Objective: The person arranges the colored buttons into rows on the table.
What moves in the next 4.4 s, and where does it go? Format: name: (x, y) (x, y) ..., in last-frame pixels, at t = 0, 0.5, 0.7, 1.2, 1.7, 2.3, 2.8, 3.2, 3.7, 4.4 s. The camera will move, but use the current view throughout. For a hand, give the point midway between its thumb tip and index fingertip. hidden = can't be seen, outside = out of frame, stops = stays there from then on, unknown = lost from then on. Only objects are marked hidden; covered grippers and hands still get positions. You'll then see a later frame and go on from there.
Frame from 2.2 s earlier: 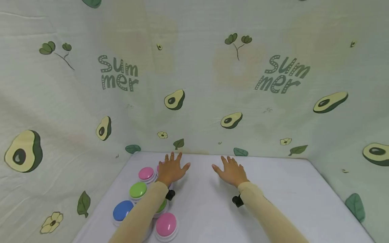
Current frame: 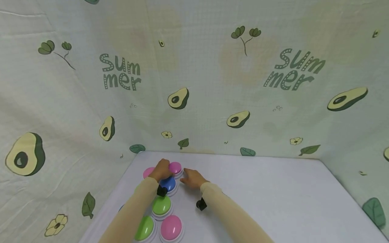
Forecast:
small pink button: (175, 168) (180, 170) (184, 171) (192, 170) (203, 173) (215, 180) (217, 181) stops
left hand: (171, 173) (178, 175) (181, 175) (189, 174) (202, 177) (213, 184) (215, 185) (216, 185) (215, 185) (203, 181)
right hand: (182, 177) (186, 177) (189, 175) (195, 174) (208, 176) (219, 183) (221, 185) (222, 185) (222, 185) (220, 179)

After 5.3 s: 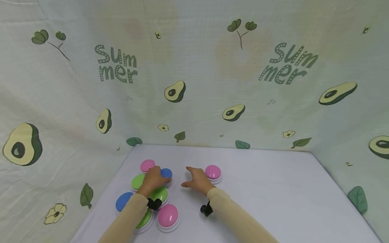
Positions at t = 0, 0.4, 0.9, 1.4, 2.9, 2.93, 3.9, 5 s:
small blue button: (165, 176) (167, 176) (176, 178) (179, 179) (217, 167) (218, 167) (237, 170) (239, 174)
left hand: (164, 177) (164, 180) (172, 182) (175, 183) (214, 170) (215, 170) (235, 174) (237, 178)
right hand: (184, 178) (182, 182) (179, 183) (182, 183) (222, 170) (223, 170) (243, 174) (245, 178)

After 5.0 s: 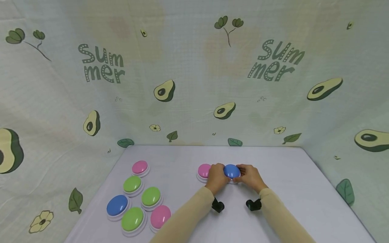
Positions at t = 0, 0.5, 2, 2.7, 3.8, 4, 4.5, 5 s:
green button: (151, 198) (151, 198) hidden (151, 197) (152, 194) (156, 190) (169, 182) (188, 172)
left hand: (229, 176) (229, 177) (164, 186) (147, 199) (148, 199) (151, 195) (164, 185) (184, 176)
right hand: (237, 176) (236, 175) (175, 182) (159, 194) (156, 197) (159, 193) (173, 184) (194, 175)

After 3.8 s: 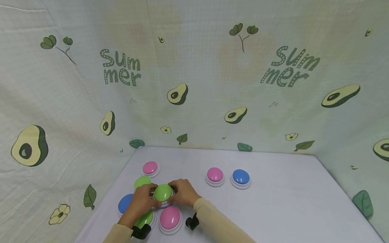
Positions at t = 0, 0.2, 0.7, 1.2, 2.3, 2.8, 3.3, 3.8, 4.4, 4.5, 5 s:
green button: (163, 194) (166, 191) (179, 183) (198, 174) (245, 169) (259, 171) (268, 176) stops
left hand: (159, 199) (161, 195) (175, 186) (194, 178) (242, 173) (256, 177) (267, 185) (269, 188) (269, 189) (268, 189) (246, 186)
right hand: (167, 197) (170, 193) (183, 185) (204, 177) (254, 173) (268, 177) (276, 181) (276, 184) (276, 184) (277, 183) (257, 180)

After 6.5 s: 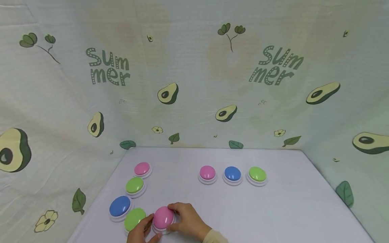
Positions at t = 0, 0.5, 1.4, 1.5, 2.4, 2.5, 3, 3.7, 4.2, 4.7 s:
large pink button: (163, 219) (163, 219) (186, 201) (190, 199) (239, 177) (246, 176) (270, 171) (283, 173) stops
left hand: (157, 229) (158, 228) (181, 207) (185, 204) (236, 180) (242, 179) (266, 173) (280, 180) (283, 184) (284, 186)
right hand: (166, 223) (166, 223) (189, 204) (194, 201) (246, 180) (253, 178) (279, 176) (293, 178) stops

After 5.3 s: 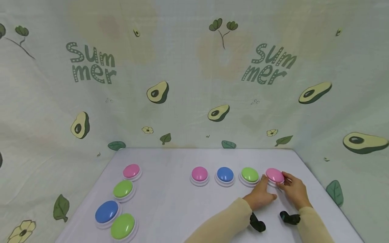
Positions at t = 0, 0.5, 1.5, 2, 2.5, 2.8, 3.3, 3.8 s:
small pink button: (132, 172) (132, 172) (132, 172) (132, 172) (132, 172) (132, 171) (136, 171) (146, 176)
left hand: (276, 189) (271, 195) (205, 188) (162, 180) (128, 173) (129, 171) (131, 175) (142, 180)
right hand: (285, 180) (286, 180) (208, 183) (172, 182) (153, 184) (153, 184) (150, 182) (153, 179)

